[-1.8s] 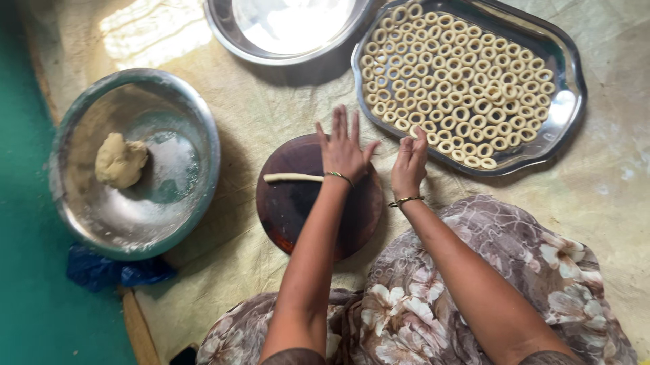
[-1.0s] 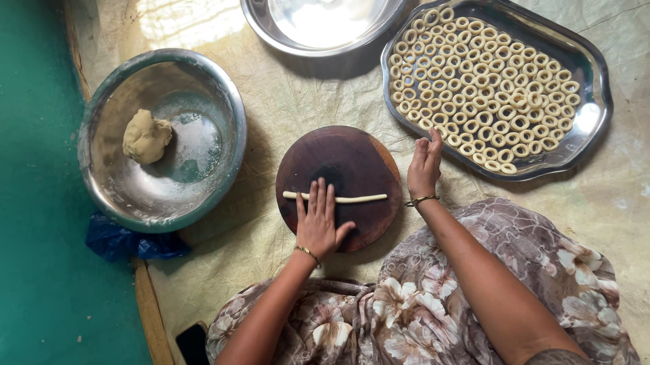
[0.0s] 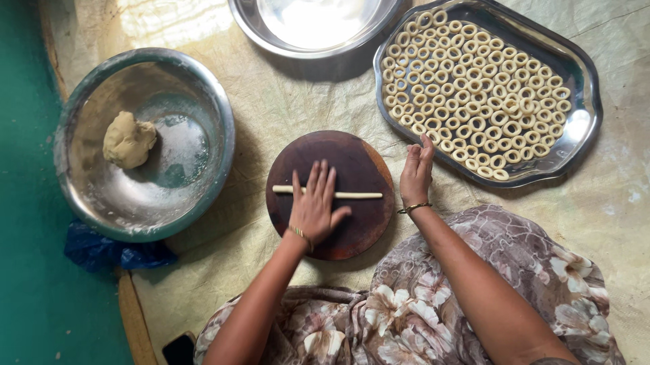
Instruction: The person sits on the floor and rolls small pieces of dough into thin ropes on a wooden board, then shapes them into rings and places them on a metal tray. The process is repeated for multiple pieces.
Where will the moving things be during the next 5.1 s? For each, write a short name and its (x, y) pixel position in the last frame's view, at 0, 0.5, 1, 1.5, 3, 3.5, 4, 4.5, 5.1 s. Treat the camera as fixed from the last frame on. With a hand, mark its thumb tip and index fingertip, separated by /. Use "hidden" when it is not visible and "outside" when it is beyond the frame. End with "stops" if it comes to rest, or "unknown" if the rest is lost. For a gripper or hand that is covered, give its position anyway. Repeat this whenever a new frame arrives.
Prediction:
long dough rope: (327, 194) (328, 186) (331, 174) (339, 192) (321, 206) (325, 203) (317, 188) (326, 187) (323, 222)
short dough piece: hidden hidden hidden hidden hidden (205, 175) (192, 130) stops
left hand: (351, 208)/(330, 167) (367, 181)/(343, 145) (327, 160)/(306, 136) (317, 211)/(303, 193) (296, 201)/(298, 200) (174, 194)/(171, 184) (211, 182)/(210, 172) (220, 181)/(221, 172) (223, 182)/(224, 173)
right hand: (417, 147)/(422, 135) (416, 147)/(423, 136) (404, 151)/(399, 146) (375, 165)/(380, 152) (321, 211)/(320, 205) (319, 207)/(320, 198) (346, 180)/(345, 169) (328, 162)/(335, 131) (328, 244)/(329, 206)

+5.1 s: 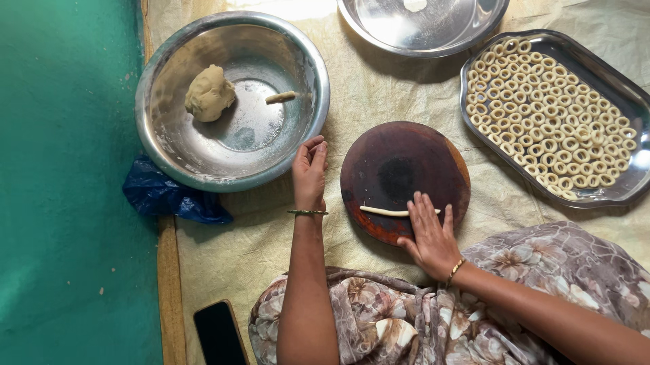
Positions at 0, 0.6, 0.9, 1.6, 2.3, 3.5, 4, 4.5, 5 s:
long dough rope: (400, 213) (401, 163) (401, 201) (406, 167) (406, 205) (412, 201) (413, 199) (414, 211) (416, 211)
left hand: (324, 146)/(324, 139) (327, 147)/(328, 138) (329, 146)/(329, 137) (330, 146)/(331, 138) (333, 145)/(334, 138) (338, 144)/(338, 137) (340, 144)/(341, 137) stops
right hand: (400, 235)/(411, 198) (402, 138)/(416, 106) (406, 213)/(416, 176) (418, 138)/(434, 107) (396, 240)/(403, 201) (382, 228)/(392, 187) (444, 213)/(455, 180) (443, 240)/(460, 204) (452, 235)/(463, 208)

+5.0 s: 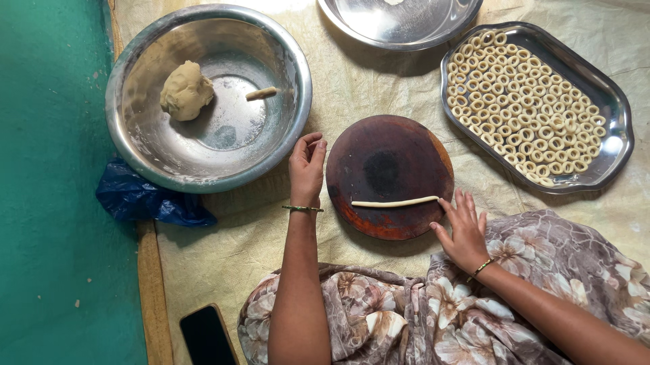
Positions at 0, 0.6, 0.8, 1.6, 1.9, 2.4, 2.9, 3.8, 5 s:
long dough rope: (397, 204) (392, 201) (392, 200) (390, 197) (391, 199) (379, 173) (382, 195) (380, 160) (377, 165)
left hand: (322, 142)/(322, 136) (324, 145)/(324, 138) (324, 147)/(324, 139) (348, 183)/(341, 172) (332, 173)/(327, 166) (325, 165)/(321, 158) (322, 161)/(319, 157) stops
right hand: (433, 225)/(441, 198) (416, 226)/(430, 191) (419, 222)/(431, 194) (422, 213)/(432, 181) (419, 198)/(429, 167) (384, 140)/(394, 114) (393, 182)/(395, 153) (350, 130)/(359, 99) (332, 160)/(339, 124)

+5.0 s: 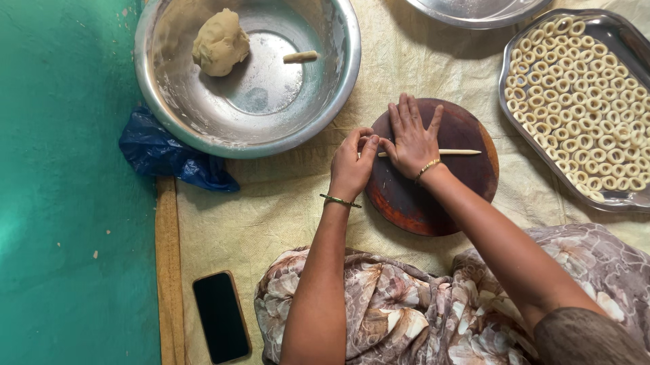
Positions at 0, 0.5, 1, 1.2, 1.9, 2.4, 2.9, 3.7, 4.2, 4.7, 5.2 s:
long dough rope: (429, 152) (430, 191) (425, 137) (426, 155) (424, 149) (422, 167) (416, 150) (430, 185) (419, 145) (427, 183) (419, 150)
left hand: (376, 138)/(370, 132) (375, 137)/(369, 132) (373, 136)/(368, 132) (372, 134)/(367, 128) (369, 133)/(360, 124) (371, 133)/(361, 124) (372, 133)/(364, 128) (367, 136)/(356, 132) stops
right hand: (381, 139)/(395, 101) (381, 223)/(399, 178) (377, 106)/(400, 68) (372, 144)/(392, 103) (366, 129)/(386, 93) (365, 185)/(376, 143) (414, 124)/(430, 90) (438, 199)/(452, 160) (436, 103)/(455, 73) (440, 186)/(451, 147) (402, 119)/(416, 83)

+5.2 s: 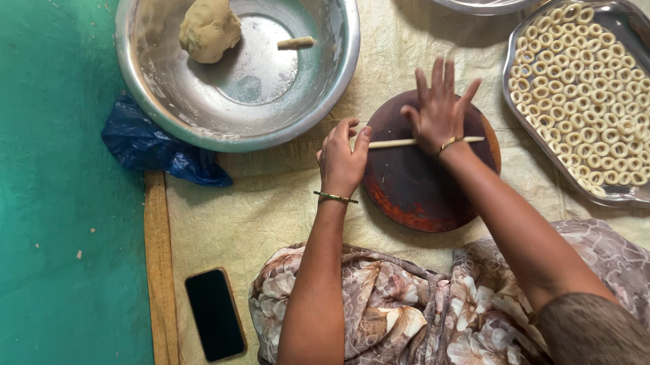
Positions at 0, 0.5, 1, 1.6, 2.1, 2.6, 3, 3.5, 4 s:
long dough rope: (420, 141) (428, 182) (424, 163) (426, 169) (426, 161) (425, 171) (428, 182) (441, 184) (434, 184)
left hand: (367, 128)/(355, 122) (359, 127)/(347, 123) (357, 127)/(345, 122) (357, 126)/(345, 120) (357, 124)/(346, 118) (360, 122)/(348, 118) (365, 129)/(355, 117) (459, 178)/(453, 159) (464, 183)/(461, 173)
right hand: (403, 108)/(420, 69) (406, 195)/(416, 152) (379, 151)/(392, 113) (377, 173)/(382, 132) (349, 149)/(354, 118) (345, 183)/(345, 145) (374, 199)/(384, 155) (523, 170)/(529, 162) (493, 181)/(497, 174)

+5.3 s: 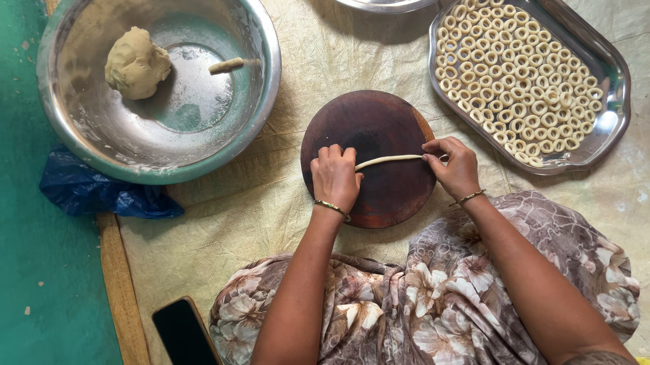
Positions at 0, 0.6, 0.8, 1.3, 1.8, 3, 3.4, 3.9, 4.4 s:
long dough rope: (381, 159) (374, 159) (373, 162) (373, 157) (365, 165) (366, 147) (367, 151) (366, 146) (366, 141)
left hand: (361, 174)/(352, 156) (343, 164)/(339, 152) (347, 162)/(340, 148) (349, 158)/(339, 146) (347, 153)/(336, 141) (342, 149)/(331, 137) (341, 148)/(329, 135) stops
right hand: (425, 157)/(424, 149) (408, 160)/(417, 132) (389, 200)/(405, 157) (388, 180)/(404, 139) (380, 218)/(390, 177) (374, 171)/(388, 132) (368, 207)/(379, 166) (363, 185)/(376, 143) (351, 162)/(365, 122)

